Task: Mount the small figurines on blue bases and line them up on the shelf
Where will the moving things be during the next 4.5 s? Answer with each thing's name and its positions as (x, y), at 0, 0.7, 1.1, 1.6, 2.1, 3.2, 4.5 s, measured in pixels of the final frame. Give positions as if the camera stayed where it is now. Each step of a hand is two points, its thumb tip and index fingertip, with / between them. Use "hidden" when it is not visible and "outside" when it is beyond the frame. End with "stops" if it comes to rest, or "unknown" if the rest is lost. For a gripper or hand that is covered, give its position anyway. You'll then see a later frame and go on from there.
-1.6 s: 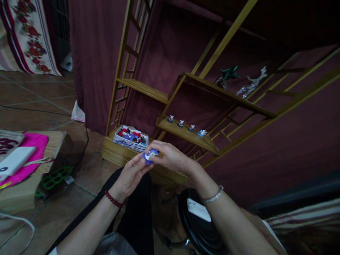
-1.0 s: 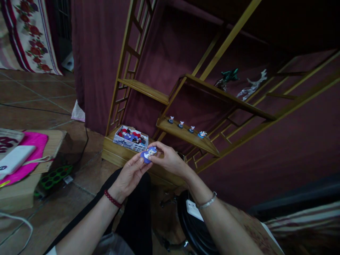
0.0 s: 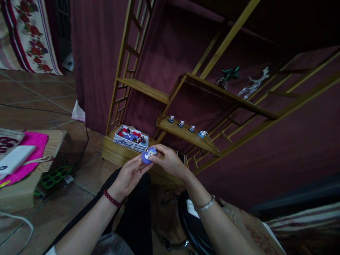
small purple and white figurine on blue base: (149, 154) (150, 156) (150, 158) (150, 157) (149, 154) (164, 148) (174, 134)
left hand: (143, 158)/(150, 154) (145, 160)/(151, 155) (145, 161)/(151, 155) (146, 161)/(150, 154) (144, 158)/(149, 152) (159, 152)/(161, 149) (173, 136)/(173, 133)
right hand: (149, 157)/(149, 152) (150, 160)/(147, 155) (150, 161)/(148, 156) (149, 159)/(149, 155) (148, 158)/(148, 152) (164, 152)/(163, 148) (174, 136)/(173, 134)

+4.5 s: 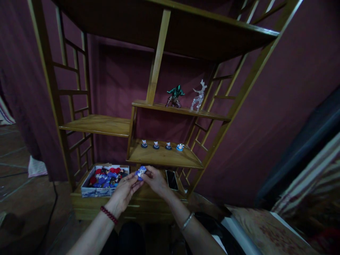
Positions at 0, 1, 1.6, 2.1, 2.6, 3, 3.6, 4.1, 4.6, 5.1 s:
small purple and white figurine on blue base: (141, 172) (145, 153) (145, 149) stops
left hand: (139, 176)/(139, 173) (143, 158)/(143, 152) (142, 153)/(143, 150) (142, 153)/(142, 152) (145, 154)/(143, 151) stops
right hand: (141, 175)/(140, 171) (144, 154)/(144, 151) (145, 151)/(144, 148) (144, 152)/(144, 148) (148, 151)/(145, 146) (149, 149)/(147, 145) (150, 148)/(146, 143) (148, 147)/(146, 143) (150, 148)/(148, 145) (156, 148)/(159, 147)

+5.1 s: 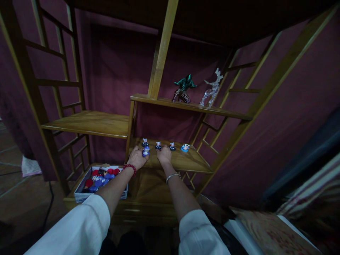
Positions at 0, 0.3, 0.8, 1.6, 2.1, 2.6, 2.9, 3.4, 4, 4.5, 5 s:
right hand: (158, 150)/(162, 148) (158, 149)/(161, 148) (159, 149)/(161, 147) (147, 153)/(148, 149) (151, 154)/(150, 149) (149, 155)/(148, 151) (149, 155)/(148, 151) (154, 153)/(148, 151) (152, 152)/(147, 148) (156, 155)/(151, 151) (158, 155)/(158, 150)

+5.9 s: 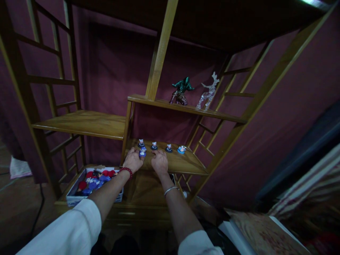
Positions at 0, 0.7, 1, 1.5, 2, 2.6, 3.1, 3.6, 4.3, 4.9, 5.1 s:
right hand: (156, 157)/(152, 152) (155, 158)/(152, 153) (154, 157)/(149, 154) (154, 158)/(149, 151) (152, 156)/(148, 149) (149, 158)/(145, 152) (144, 155)/(144, 151) (143, 154)/(144, 151) (148, 154)/(147, 153) (152, 155)/(149, 152) (152, 157)/(150, 154)

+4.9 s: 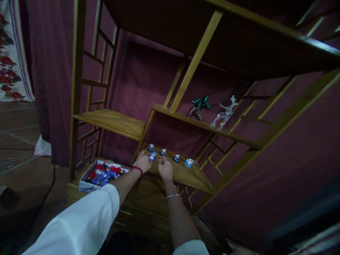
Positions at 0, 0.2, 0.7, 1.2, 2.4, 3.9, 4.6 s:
left hand: (151, 160)/(149, 158) (149, 161)/(148, 159) (145, 177)/(148, 167) (130, 191)/(136, 180) (99, 203)/(106, 186) (110, 189)/(110, 191) (110, 188)/(106, 192)
right hand: (161, 160)/(158, 157) (161, 163)/(159, 159) (152, 174)/(152, 167) (133, 188)/(136, 176) (109, 193)/(109, 193) (108, 192)/(109, 182) (109, 192)/(108, 190)

